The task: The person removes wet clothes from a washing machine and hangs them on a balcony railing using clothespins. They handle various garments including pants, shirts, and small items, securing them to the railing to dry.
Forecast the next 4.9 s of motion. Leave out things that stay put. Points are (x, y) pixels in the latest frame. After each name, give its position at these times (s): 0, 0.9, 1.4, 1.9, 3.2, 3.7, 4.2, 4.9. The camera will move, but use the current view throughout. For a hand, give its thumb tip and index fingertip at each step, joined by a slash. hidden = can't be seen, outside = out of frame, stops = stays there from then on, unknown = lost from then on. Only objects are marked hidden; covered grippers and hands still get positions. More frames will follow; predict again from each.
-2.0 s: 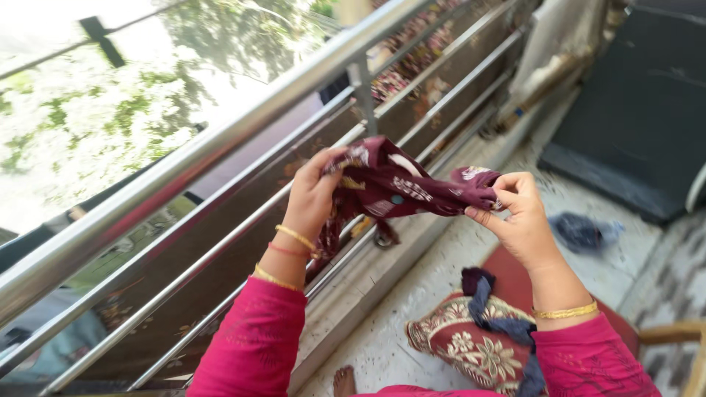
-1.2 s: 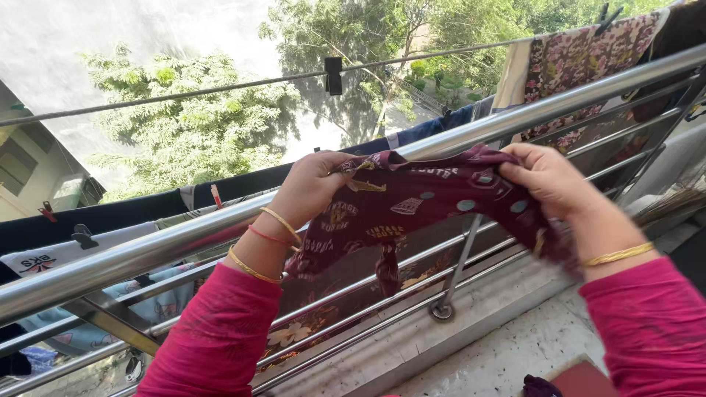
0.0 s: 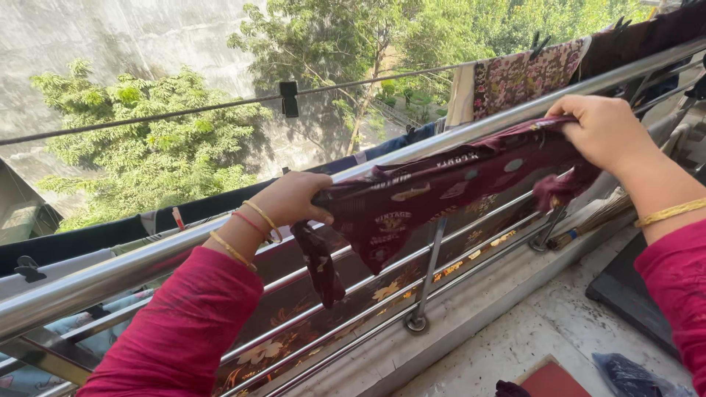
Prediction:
maroon printed shirt: (425, 193) (421, 137) (416, 180) (429, 171) (413, 128) stops
left hand: (334, 223)/(329, 191) (297, 50)/(282, 39) (368, 158)/(348, 161) (355, 136)/(348, 137) (539, 278)/(535, 272) (498, 387)/(498, 393) outside outside/(513, 390)
right hand: (568, 113)/(559, 102) (521, 5)/(527, 4) (406, 77)/(402, 62) (499, 108)/(500, 118) (600, 347)/(596, 339) outside outside outside

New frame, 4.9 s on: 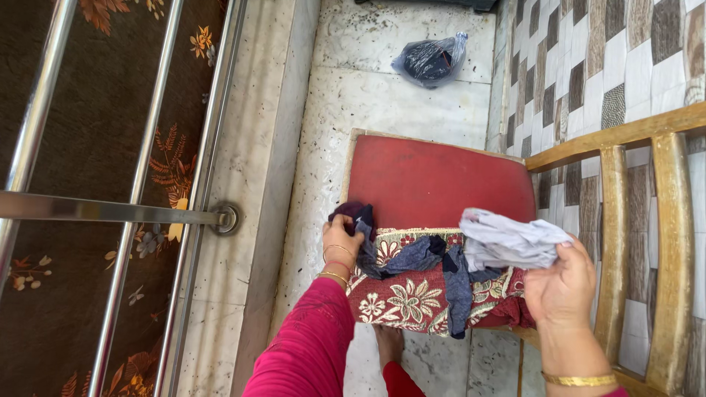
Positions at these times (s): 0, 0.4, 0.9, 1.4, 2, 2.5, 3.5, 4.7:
light grey underwear: (510, 240) (495, 252) (335, 338) outside outside hidden hidden hidden
dark purple underwear: (352, 215) (425, 247) stops
blue-grey sock: (403, 257) (411, 307) stops
left hand: (365, 232)/(350, 217) (445, 262)/(433, 218) outside unknown
right hand: (561, 243)/(551, 228) (523, 242)/(505, 235) (370, 304)/(373, 279) outside unknown

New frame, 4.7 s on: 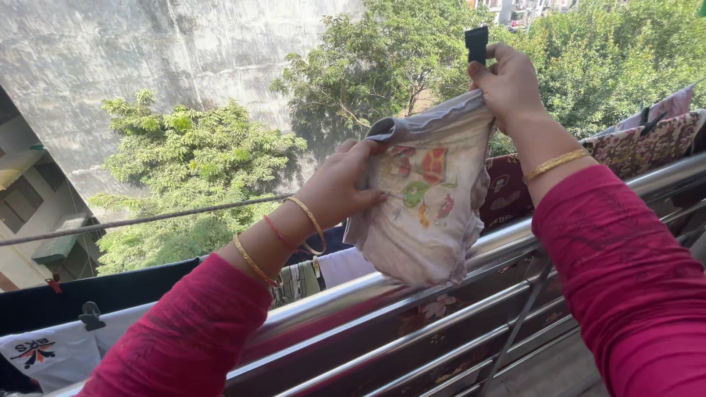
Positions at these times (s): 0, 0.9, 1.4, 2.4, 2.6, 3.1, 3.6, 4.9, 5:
light grey underwear: (422, 193) (380, 205) (397, 223) (398, 227) (433, 184) stops
wide black clothespin: (477, 45) (454, 172) (484, 149) (455, 183) (479, 153) stops
left hand: (382, 196)/(380, 149) (342, 170)/(335, 159) (360, 198)/(353, 187) (373, 213)/(361, 206) (413, 172)/(404, 144) (560, 359)/(558, 352) outside outside/(592, 394) outside/(565, 389)
right hand: (468, 66)/(471, 59) (463, 178)/(450, 174) (487, 155)/(483, 155) (463, 183)/(445, 170) (532, 184)/(533, 153) outside outside outside outside

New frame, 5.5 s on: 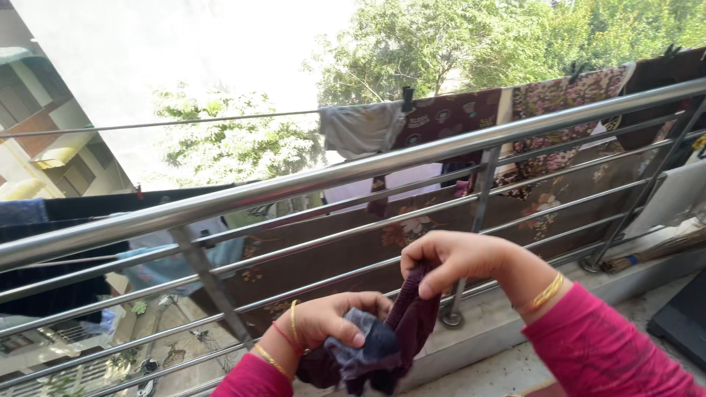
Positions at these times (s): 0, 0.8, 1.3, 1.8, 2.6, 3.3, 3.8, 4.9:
dark purple underwear: (410, 320) (325, 290) (284, 324) (316, 303) (330, 336) (418, 374) (414, 294) (501, 244)
blue-grey sock: (366, 342) (238, 299) (220, 316) (214, 351) (239, 347) (360, 366) (364, 316) (423, 235)
blue-grey sock: (353, 364) (174, 347) (152, 364) (176, 378) (198, 389) outside (333, 340) (415, 262)
left hand: (363, 343)/(398, 317) (247, 306)/(266, 274) (231, 307)/(255, 282) (221, 350)/(236, 327) (245, 344)/(252, 312) (362, 358)/(384, 332) (367, 311)/(384, 284) (416, 211)/(434, 211)
right hand: (422, 296)/(418, 288) (332, 279)/(320, 258) (280, 288)/(275, 275) (311, 264)/(318, 256) (377, 286)/(376, 275) (377, 319)/(372, 298) (445, 273)/(439, 267) (546, 201)/(536, 202)

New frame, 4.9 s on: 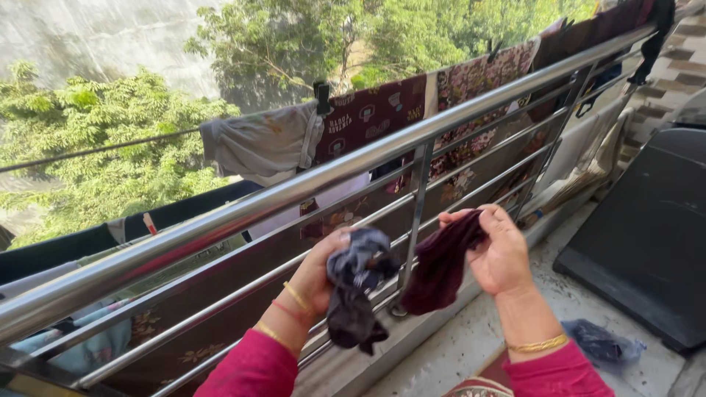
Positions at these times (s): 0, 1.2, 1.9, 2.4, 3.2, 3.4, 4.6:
dark purple underwear: (441, 265) (599, 200) (596, 143) (586, 131) (535, 93) (544, 93) (545, 117)
blue-grey sock: (359, 270) (567, 142) (575, 109) (538, 82) (507, 73) (514, 56) (506, 62)
blue-grey sock: (353, 314) (483, 179) (520, 151) (507, 140) (463, 117) (465, 108) (462, 135)
dark blue-grey clothespin: (492, 51) (492, 51) (492, 51) (492, 51) (530, 17) (563, 5) (535, 40)
left hand: (347, 243)/(368, 239) (497, 152)/(498, 149) (525, 129)/(534, 120) (517, 117)/(521, 90) (466, 58)/(456, 52) (470, 43)/(459, 35) (452, 71)/(448, 64)
right hand: (480, 214)/(471, 216) (660, 128)/(671, 112) (614, 89)/(616, 74) (565, 62)/(562, 53) (499, 40)/(491, 36) (538, 23)/(514, 33) (507, 60)/(495, 59)

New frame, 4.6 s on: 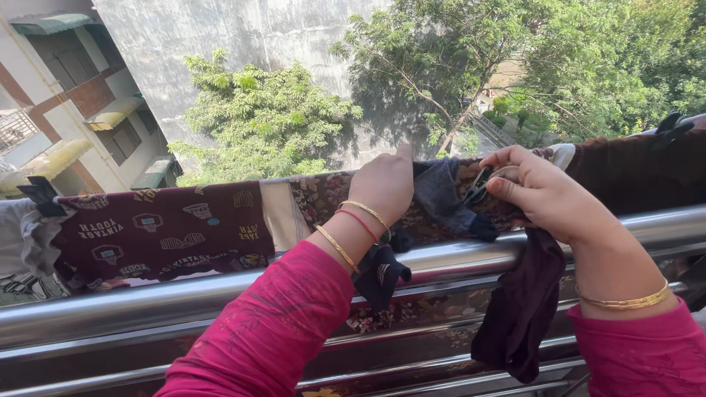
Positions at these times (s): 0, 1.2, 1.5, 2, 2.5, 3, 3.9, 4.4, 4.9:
dark purple underwear: (522, 303) (555, 280) (488, 337) (546, 268) (592, 331) (494, 316) (488, 298) (493, 303) (495, 307)
blue-grey sock: (381, 270) (388, 223) (414, 193) (453, 144) (467, 174) (448, 159) (442, 212) (423, 211) (440, 220)
dark blue-grey clothespin: (479, 187) (518, 194) (437, 280) (493, 161) (582, 171) (421, 206) (410, 185) (428, 197) (441, 191)
left hand: (400, 171)/(401, 158) (402, 116)/(420, 108) (424, 91)/(432, 51) (443, 171)/(466, 93) (402, 161)/(431, 139) (466, 69)/(471, 61) (446, 165)/(450, 149) (424, 167)/(431, 154) (439, 187)/(433, 183)
right hand: (484, 183)/(479, 170) (541, 177)/(515, 169) (480, 264)/(448, 238) (614, 161)/(580, 147) outside/(685, 165) (522, 216)/(512, 188) (505, 174)/(477, 172) (516, 183)/(490, 181) (509, 181)/(499, 178)

